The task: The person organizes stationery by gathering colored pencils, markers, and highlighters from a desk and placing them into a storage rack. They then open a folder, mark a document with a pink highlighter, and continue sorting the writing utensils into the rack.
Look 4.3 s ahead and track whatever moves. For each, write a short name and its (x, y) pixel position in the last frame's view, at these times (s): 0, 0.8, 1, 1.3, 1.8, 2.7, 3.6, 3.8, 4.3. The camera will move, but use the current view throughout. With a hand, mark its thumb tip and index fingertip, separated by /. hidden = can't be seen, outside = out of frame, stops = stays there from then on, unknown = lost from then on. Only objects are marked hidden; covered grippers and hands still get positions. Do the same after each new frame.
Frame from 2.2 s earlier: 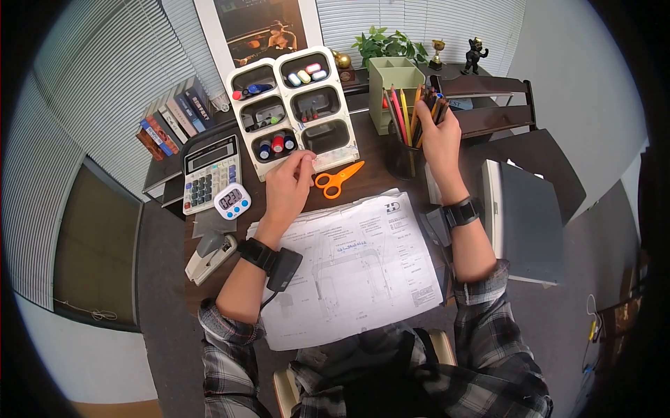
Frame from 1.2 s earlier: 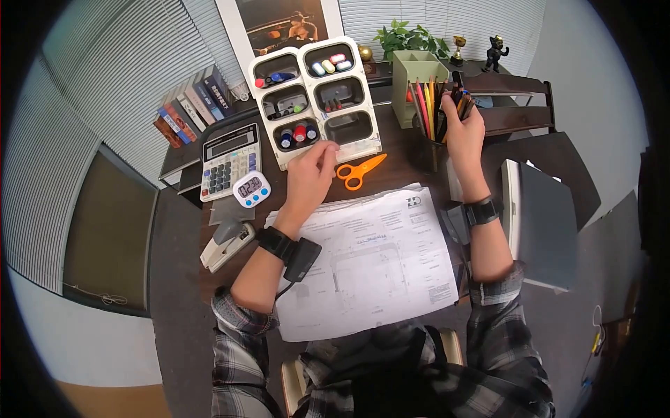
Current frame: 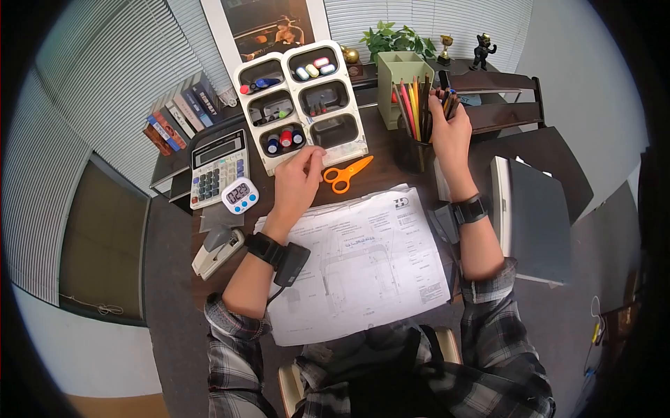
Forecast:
bunch of colored pencils: (444, 108) (446, 109) (448, 109) (452, 116) (390, 149) (348, 178) stops
white pen: hidden hidden hidden hidden (367, 164) (342, 185) (340, 176) stops
left hand: (318, 154)/(323, 155) (318, 154)/(322, 156) (318, 153)/(322, 156) (320, 154)/(323, 156) (323, 144)/(340, 144) (354, 170)/(369, 175) (347, 166)/(357, 176) (351, 166)/(356, 174) (356, 171)/(362, 178)
right hand: (434, 97)/(435, 96) (435, 95)/(435, 95) (436, 94)/(435, 102) (452, 90)/(447, 96) (378, 102)/(373, 112) (334, 144)/(329, 167) (337, 139)/(322, 158) (338, 139)/(323, 156) (340, 138)/(328, 155)

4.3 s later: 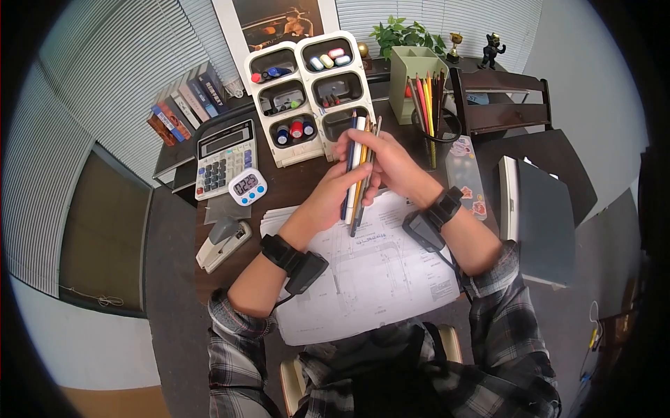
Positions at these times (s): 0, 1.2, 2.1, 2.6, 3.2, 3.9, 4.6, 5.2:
white pen: (354, 170) (347, 175) (358, 167) (425, 92) (451, 101) (446, 91) stops
dark blue pencil: (348, 167) (376, 140) (440, 104) stops
right hand: (355, 130)/(341, 147) (381, 104)/(382, 115) (363, 143)/(374, 149) (450, 68)/(448, 75) (454, 89)/(461, 94) (428, 96)/(447, 96) (421, 102)/(436, 102) (419, 101)/(437, 103)

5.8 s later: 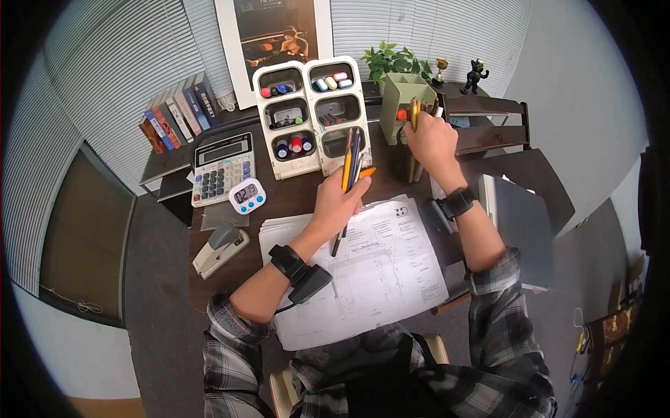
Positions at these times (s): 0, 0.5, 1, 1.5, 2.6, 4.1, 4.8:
bunch of colored pencils: (348, 187) (347, 187) (347, 187) (343, 187) (340, 183) (317, 159) (346, 173)
bunch of pencils with yellow and pink ones: (419, 120) (414, 120) (417, 118) (439, 107) (345, 175) hidden hidden
left hand: (369, 178)/(363, 184) (369, 178)/(362, 186) (368, 178)/(363, 184) (359, 168)/(355, 184) (355, 168)/(353, 176) (335, 151)/(331, 157) (358, 172)/(357, 179)
right hand: (406, 124)/(422, 127) (398, 121)/(417, 128) (401, 124)/(416, 129) (438, 85)/(443, 91) (355, 150)/(345, 176) (343, 167)/(333, 183) (351, 156)/(336, 175)

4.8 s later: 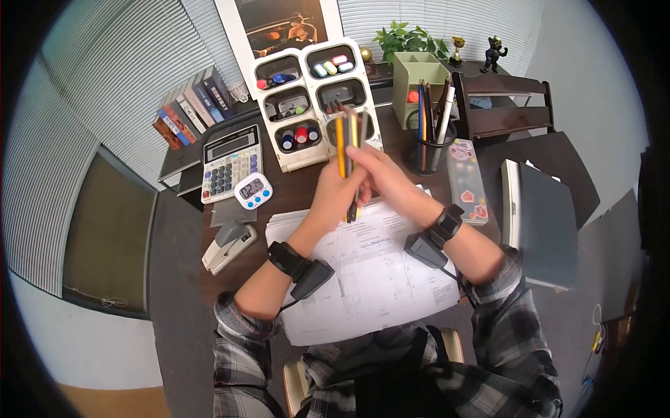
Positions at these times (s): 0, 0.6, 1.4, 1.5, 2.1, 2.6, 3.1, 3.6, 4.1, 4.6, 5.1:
bunch of colored pencils: (351, 164) (355, 169) (352, 169) (352, 169) (355, 168) (351, 166) (353, 167) (363, 168) (368, 169) (371, 167) (377, 167)
left hand: (364, 163)/(363, 169) (369, 165)/(373, 166) (365, 161)/(371, 157) (365, 161)/(371, 156) (365, 161)/(372, 154) (360, 158)/(366, 157) (363, 159)/(372, 161) (365, 160)/(378, 163) (368, 165)/(379, 167) (370, 164)/(383, 166) (371, 165)/(385, 166)
right hand: (354, 146)/(341, 167) (354, 146)/(337, 162) (365, 136)/(354, 159) (366, 134)/(358, 162) (381, 125)/(369, 146) (367, 130)/(368, 142) (381, 120)/(382, 140) (365, 136)/(364, 144) (361, 140)/(363, 147) (371, 128)/(371, 138) (373, 127)/(375, 142)

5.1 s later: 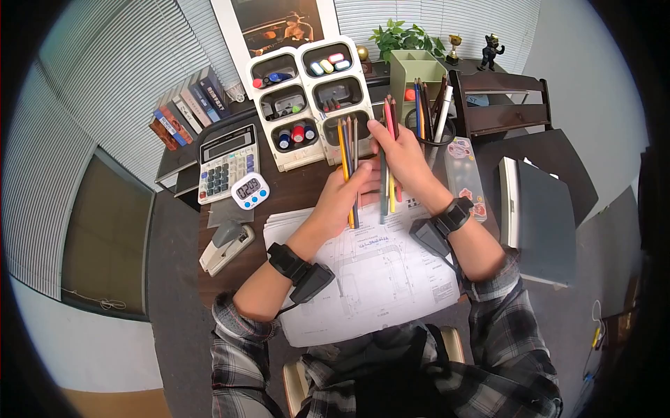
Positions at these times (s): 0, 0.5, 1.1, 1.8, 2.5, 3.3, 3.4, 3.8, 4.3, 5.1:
bunch of colored pencils: (375, 165) (376, 167) (380, 166) (379, 167) (380, 167) (379, 167) (380, 167) (379, 165) (372, 164) (358, 169)
left hand: (368, 164)/(383, 165) (370, 165)/(385, 169) (362, 160)/(375, 170) (364, 159)/(378, 170) (367, 162)/(382, 177) (368, 167)/(377, 162) (369, 167)/(376, 163) (376, 172)/(373, 163) (379, 178)/(367, 144) (379, 174)/(376, 182)
right hand: (370, 125)/(372, 141) (360, 140)/(365, 152) (371, 126)/(371, 144) (366, 130)/(369, 145) (362, 135)/(368, 149) (364, 128)/(360, 137) (362, 130)/(357, 139) (355, 141)/(356, 137) (352, 144)/(355, 142) (352, 145)/(350, 131)

